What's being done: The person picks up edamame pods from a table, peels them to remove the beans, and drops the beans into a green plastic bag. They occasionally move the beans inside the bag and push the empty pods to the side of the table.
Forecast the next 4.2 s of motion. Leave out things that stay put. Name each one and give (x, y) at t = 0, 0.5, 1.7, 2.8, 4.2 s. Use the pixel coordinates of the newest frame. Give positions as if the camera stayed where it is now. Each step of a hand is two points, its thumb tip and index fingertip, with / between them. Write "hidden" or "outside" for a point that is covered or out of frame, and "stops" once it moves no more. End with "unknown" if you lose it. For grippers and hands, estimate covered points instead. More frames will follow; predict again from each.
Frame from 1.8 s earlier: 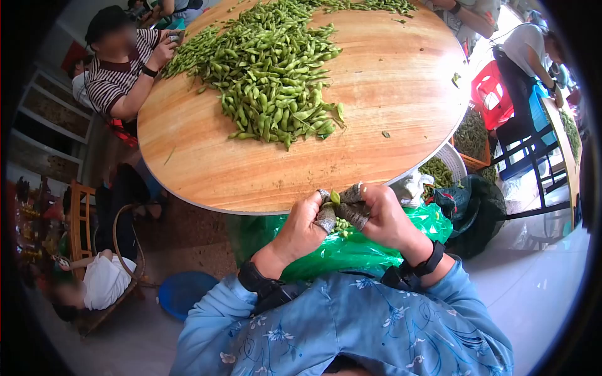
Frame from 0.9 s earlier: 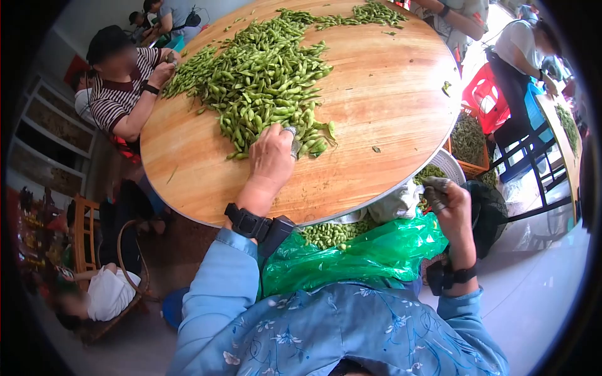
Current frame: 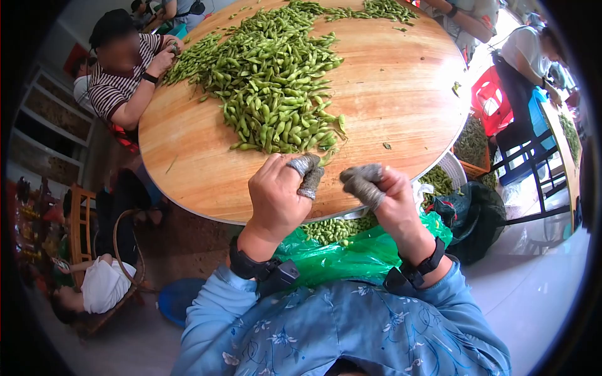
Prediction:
green edamame pod: (325, 158) (323, 167) (331, 185) (336, 182) (338, 190)
left hand: (315, 170)/(312, 162) (316, 180)/(310, 170) (325, 197)/(324, 184) (323, 199)/(322, 194) (339, 200)/(338, 196)
right hand: (354, 182)/(348, 172) (340, 179)/(332, 180) (337, 195)/(334, 194) (338, 199)/(337, 198) (373, 180)/(367, 177)

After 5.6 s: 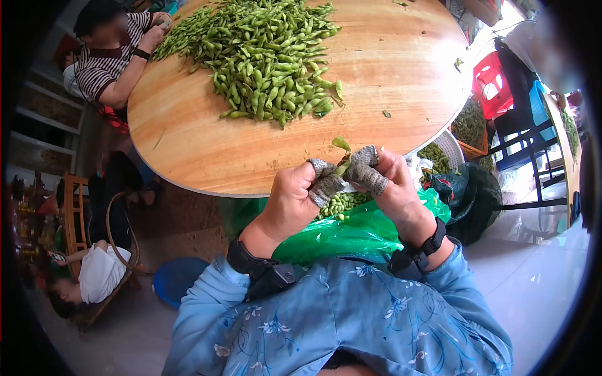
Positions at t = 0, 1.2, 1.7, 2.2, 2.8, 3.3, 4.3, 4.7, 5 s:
green edamame pod: (342, 162) (332, 150) (335, 146) (331, 156) (341, 161) (343, 162) hidden hidden hidden
left hand: (341, 185)/(336, 177) (331, 167)/(336, 169) (334, 169)/(337, 167) (330, 169)/(339, 167) (340, 171)/(344, 172) (337, 174)/(341, 165) (314, 232)/(317, 228) (316, 223)/(318, 216) (305, 198)/(305, 184)
right hand: (354, 172)/(349, 171) (346, 176)/(344, 171) (344, 165)/(341, 164) (348, 183)/(346, 174) (358, 187)/(359, 177) (359, 196)/(359, 183) (345, 181)/(339, 169) (456, 154)/(461, 159) (371, 189)/(377, 189)

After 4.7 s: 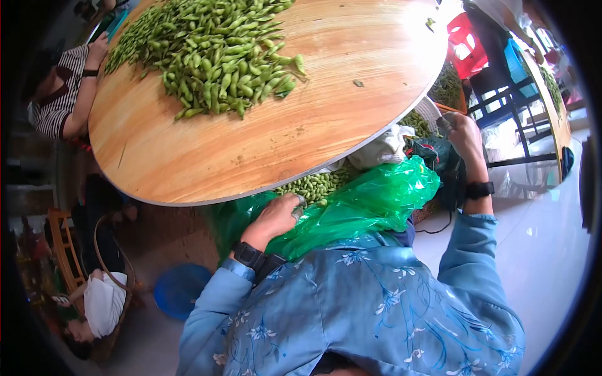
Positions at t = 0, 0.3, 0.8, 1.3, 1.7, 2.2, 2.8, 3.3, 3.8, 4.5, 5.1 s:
left hand: (299, 212)/(299, 204) (283, 187)/(281, 171) (269, 180)/(273, 166) (266, 199)/(270, 193) (264, 198)/(270, 193) (266, 200)/(272, 195) (272, 208)/(274, 202) (280, 210)/(281, 205) (290, 214)/(286, 212) (221, 88)/(217, 77) (214, 95)/(214, 88)
right hand: (440, 119)/(446, 123) (352, 166)/(358, 165) (344, 166)/(345, 168) (408, 128)/(423, 127) (405, 113)/(418, 108) (338, 158)/(338, 158) (432, 141)/(438, 133) (337, 177)/(342, 173) (362, 165)/(364, 164) (378, 181)/(371, 161) (333, 147)/(322, 139)

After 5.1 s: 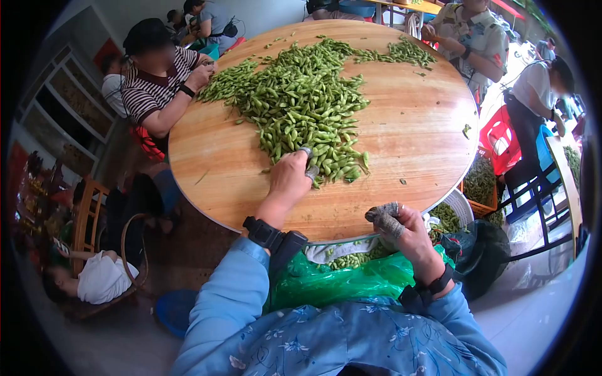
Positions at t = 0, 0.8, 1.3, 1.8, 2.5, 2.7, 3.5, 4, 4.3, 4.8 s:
green edamame pod: hidden (351, 201) (351, 214) (354, 219) (357, 217) (359, 219) hidden hidden hidden hidden
green edamame pod: hidden (343, 192) (343, 192) (343, 192) (343, 192) (343, 192) (346, 185) (360, 216) (363, 215) (366, 217)
left hand: (305, 166)/(305, 160) (341, 215)/(342, 200) (344, 230)/(347, 230) (344, 233)/(345, 236) (346, 220)/(347, 218) (351, 230)/(349, 227) (342, 194)/(336, 189) (347, 222)/(347, 213) (352, 225)/(352, 217) (352, 231)/(351, 225)
right hand: (378, 221)/(372, 215) (356, 210)/(352, 210) (359, 222)/(354, 225) (360, 227)/(356, 231) (361, 226)/(358, 226) (362, 232)/(360, 230) (461, 218)/(462, 214) (376, 207)/(366, 205) (378, 212)/(370, 208) (373, 226)/(365, 223)

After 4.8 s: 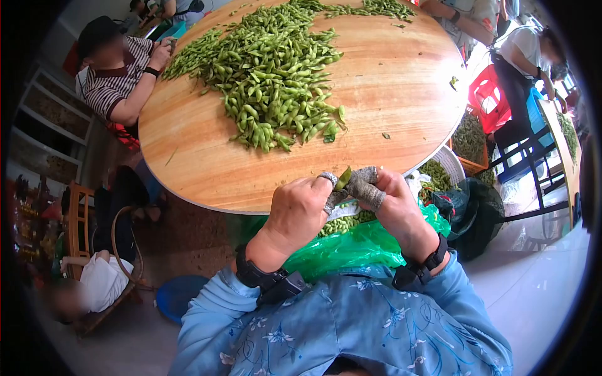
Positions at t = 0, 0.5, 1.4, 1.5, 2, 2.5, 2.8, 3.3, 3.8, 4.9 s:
green edamame pod: (343, 179) (342, 180) (336, 191) (336, 193) (338, 188) (338, 193) (331, 188) (354, 181) hidden hidden
left hand: (331, 196)/(328, 189) (328, 200)/(328, 193) (334, 200)/(336, 195) (332, 196)/(334, 194) (340, 196)/(338, 194) (334, 195)/(331, 194) (331, 193)/(330, 182) (326, 198)/(331, 182) (314, 190)/(319, 180) (327, 172)/(322, 160)
right hand: (353, 188)/(344, 185) (348, 189)/(345, 189) (347, 198)/(342, 192) (344, 202)/(341, 195) (356, 194)/(348, 188) (357, 194)/(342, 192) (341, 195)/(336, 189) (372, 179)/(362, 173) (469, 193)/(470, 189) (339, 175)/(333, 165)

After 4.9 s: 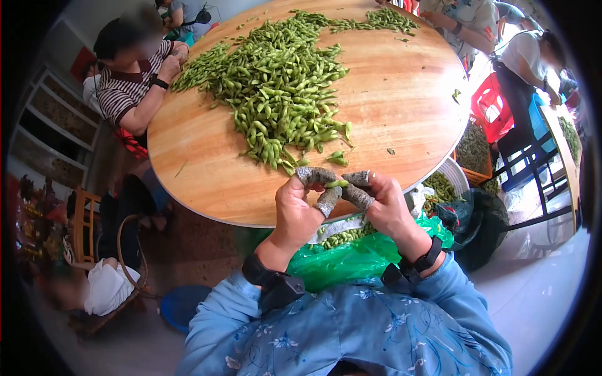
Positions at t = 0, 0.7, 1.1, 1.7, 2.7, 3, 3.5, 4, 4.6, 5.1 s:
green edamame pod: (336, 184) (348, 200) (351, 205) (350, 203) (347, 213) (342, 210) hidden hidden hidden hidden
left hand: (334, 188)/(330, 176) (341, 216)/(339, 204) (337, 220)/(335, 210) (349, 217)/(347, 210) (341, 221)/(340, 222) (337, 213)/(340, 211) (347, 222)/(345, 207) (338, 173)/(334, 168) (316, 179)/(304, 167) (318, 216)/(320, 207)
right hand: (346, 191)/(339, 181) (362, 206)/(352, 205) (364, 205)/(355, 207) (363, 205)/(358, 206) (356, 220)/(351, 217) (351, 219)/(348, 217) (445, 191)/(443, 183) (419, 199)/(415, 190) (393, 201)/(388, 192) (386, 203)/(382, 193)

